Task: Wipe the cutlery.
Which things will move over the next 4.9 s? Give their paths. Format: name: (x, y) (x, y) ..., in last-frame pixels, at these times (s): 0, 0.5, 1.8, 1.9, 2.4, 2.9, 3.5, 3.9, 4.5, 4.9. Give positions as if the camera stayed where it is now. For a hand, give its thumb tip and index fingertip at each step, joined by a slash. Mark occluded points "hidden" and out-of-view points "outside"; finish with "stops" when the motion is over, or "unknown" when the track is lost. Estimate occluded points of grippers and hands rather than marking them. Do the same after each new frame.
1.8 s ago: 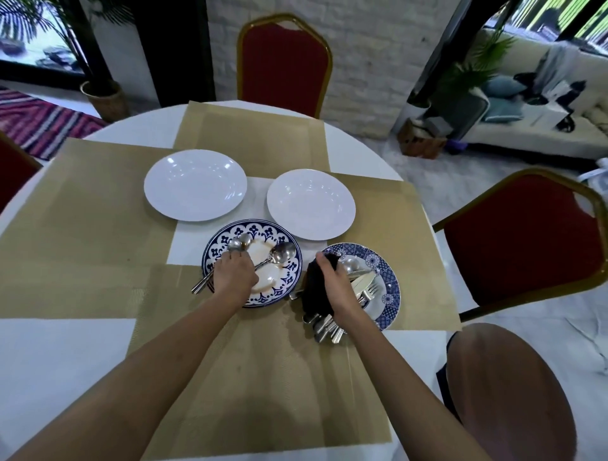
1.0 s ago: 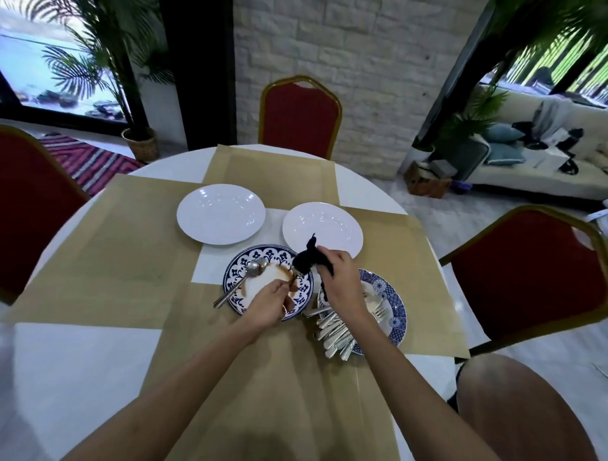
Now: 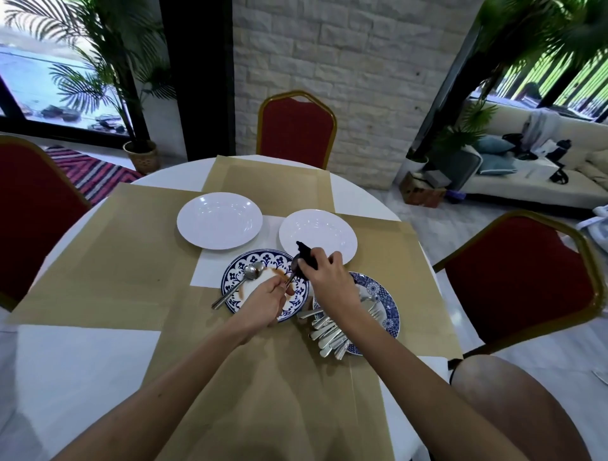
black cloth: (304, 259) (307, 269) (344, 311) (342, 313) (323, 305) (333, 273) (344, 269) (352, 268) (345, 269) (360, 283)
metal spoon: (290, 280) (291, 282) (290, 304) (289, 299) (279, 262) (317, 284) (319, 295) (325, 285) (322, 296) (323, 303)
left hand: (282, 281)/(292, 294) (280, 287)/(291, 301) (285, 293)/(272, 303) (283, 283)/(274, 281) (290, 273)/(288, 276) (317, 309)/(314, 297) (313, 313)/(313, 301) (317, 301)/(311, 296) (307, 305)/(311, 320) (310, 309)/(313, 322)
right hand: (328, 294)/(309, 268) (328, 302)/(307, 277) (318, 316)/(326, 313) (316, 315)/(323, 316) (304, 306)/(311, 299) (323, 272)/(322, 260) (336, 271)/(337, 259) (345, 255)/(351, 253) (350, 273)/(347, 257) (345, 280)/(348, 271)

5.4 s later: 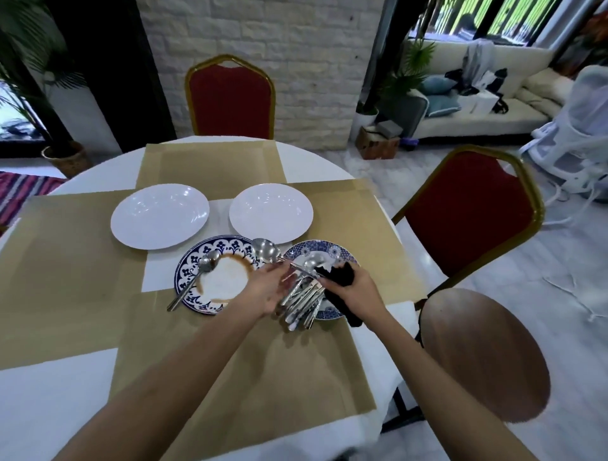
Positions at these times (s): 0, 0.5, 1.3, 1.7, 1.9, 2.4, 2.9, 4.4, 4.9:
black cloth: (339, 285) (372, 312) (303, 278) (260, 266) (258, 268) (239, 237) (245, 233) (286, 243) (269, 261)
metal spoon: (295, 266) (309, 286) hidden hidden hidden hidden hidden hidden hidden
metal spoon: (194, 280) (194, 280) (195, 272) (190, 277) (192, 271) (214, 256) (224, 261) (233, 259) (213, 252)
left hand: (290, 265)/(293, 264) (316, 273)/(312, 275) (201, 283)/(200, 266) (185, 288)/(183, 279) (187, 286)/(187, 276) (216, 256)/(233, 265) (221, 258)/(240, 268) (232, 252)/(233, 269) (242, 248)/(245, 254)
right hand: (319, 279)/(330, 274) (365, 283)/(357, 294) (297, 268)/(294, 274) (259, 243)/(245, 259) (262, 244)/(245, 260) (248, 245)/(239, 231) (252, 233)/(243, 222) (265, 231)/(268, 235) (247, 249)/(259, 248)

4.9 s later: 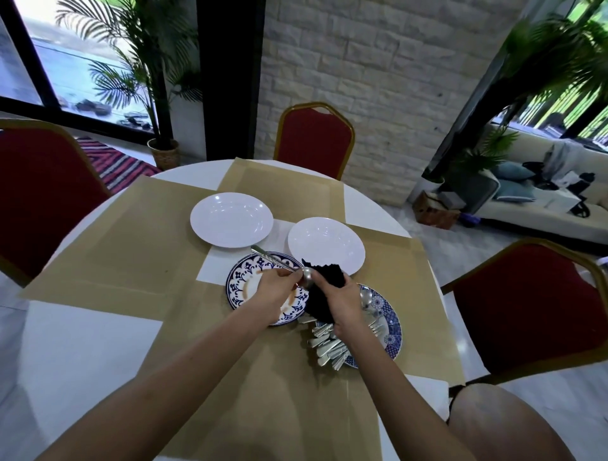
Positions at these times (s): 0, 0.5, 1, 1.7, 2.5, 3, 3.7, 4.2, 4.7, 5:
black cloth: (322, 289) (343, 267) (332, 271) (359, 268) (334, 264) (334, 276) (374, 278) (379, 340) (404, 375) (399, 373)
metal spoon: (281, 264) (315, 268) (320, 282) (330, 283) (326, 276) (327, 279) (336, 279) (341, 303) (352, 317) (353, 317)
left hand: (301, 270)/(302, 276) (310, 284)/(311, 296) (315, 294)/(310, 300) (325, 300)/(319, 287) (314, 280)/(315, 297) (314, 284)/(315, 302) (331, 282)/(329, 294) (338, 294)/(350, 300) (362, 320)/(356, 317) (361, 320)/(353, 318)
right hand: (307, 272)/(315, 275) (338, 258)/(342, 252) (324, 272)/(324, 260) (350, 258)/(356, 255) (341, 270)/(338, 257) (324, 274)/(324, 264) (361, 271)/(375, 266) (370, 326)/(378, 324) (400, 357)/(403, 358) (395, 355)/(398, 356)

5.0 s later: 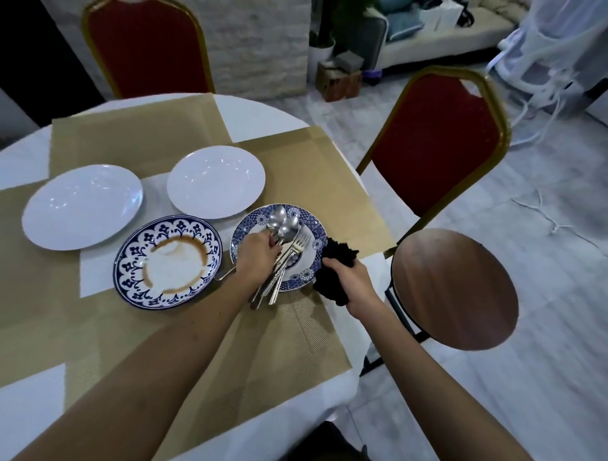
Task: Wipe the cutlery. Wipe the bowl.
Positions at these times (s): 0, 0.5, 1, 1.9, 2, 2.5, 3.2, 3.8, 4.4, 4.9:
black cloth: (333, 272) (264, 243) (196, 250) (146, 235) (127, 216) (104, 245) (177, 241) (163, 290) (182, 259) (158, 311)
white bowl with navy floral rim: (168, 262) (168, 262) (171, 263) (135, 277) (130, 279) (153, 275) (148, 266) (150, 274) (149, 274) (153, 277)
left hand: (280, 243)/(272, 244) (162, 268)/(164, 261) (136, 288)/(129, 286) (80, 302)/(93, 290) (51, 296)/(77, 288) (51, 288)/(92, 271) (51, 280)/(84, 261) (45, 283)/(82, 267) (47, 273)/(80, 265) (47, 267)/(97, 264)
right hand: (323, 259)/(329, 256) (248, 237)/(257, 234) (177, 243)/(188, 237) (141, 229)/(142, 217) (133, 229)/(129, 198) (123, 259)/(93, 240) (195, 260)/(186, 251) (182, 288)/(161, 290) (194, 266)/(181, 262) (188, 322)/(146, 313)

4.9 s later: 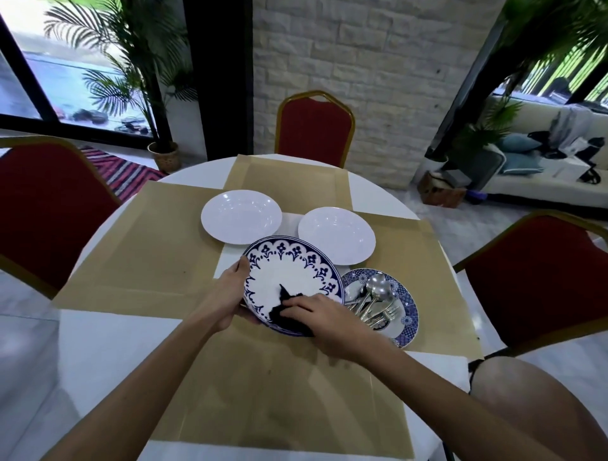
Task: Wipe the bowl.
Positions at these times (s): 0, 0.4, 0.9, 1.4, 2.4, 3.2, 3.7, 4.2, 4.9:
black cloth: (287, 312) (354, 256) (353, 232) (332, 237) (335, 244) (363, 227) (299, 240) (364, 226) (321, 276)
white bowl with navy floral rim: (292, 285) (315, 278) (301, 267) (287, 258) (289, 239) (302, 257) (293, 229) (306, 233) (291, 279)
left hand: (247, 248)/(267, 259) (248, 238)/(275, 264) (246, 232)/(266, 242) (235, 228)/(253, 234) (234, 226)/(253, 222) (261, 206)/(278, 224) (241, 213)/(254, 223) (255, 222)/(276, 233) (236, 246)/(263, 249)
right hand: (303, 331)/(279, 309) (333, 296)/(322, 251) (351, 236)/(349, 224) (324, 256)/(324, 234) (320, 251)/(329, 232) (348, 223)/(329, 209) (284, 262)/(279, 240) (338, 220)/(341, 191) (326, 287)/(319, 278)

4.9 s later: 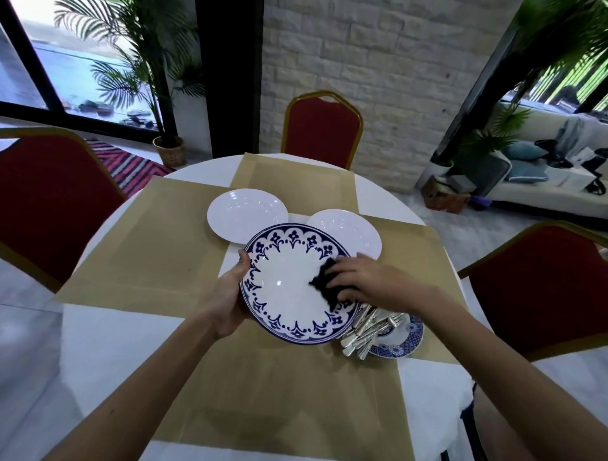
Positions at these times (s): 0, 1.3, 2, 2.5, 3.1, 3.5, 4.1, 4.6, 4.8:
black cloth: (330, 281) (315, 282) (311, 351) (315, 357) (317, 353) (319, 356) (393, 390) (384, 393) (384, 394)
white bowl with navy floral rim: (299, 283) (282, 298) (264, 358) (271, 364) (277, 359) stops
left hand: (245, 248)/(273, 252) (225, 261)/(255, 263) (222, 337)/(235, 331) (233, 345)/(240, 331) (240, 341)/(243, 324) (240, 342)/(244, 323) (290, 367)/(293, 341) (349, 458)/(341, 420) (350, 458)/(340, 419)
right hand: (334, 293)/(327, 282) (322, 286)/(312, 272) (304, 366)/(318, 340) (311, 368)/(324, 346) (318, 362)/(329, 336) (318, 365)/(333, 341) (395, 396)/(399, 378) (373, 420)/(380, 395) (378, 417)/(383, 385)

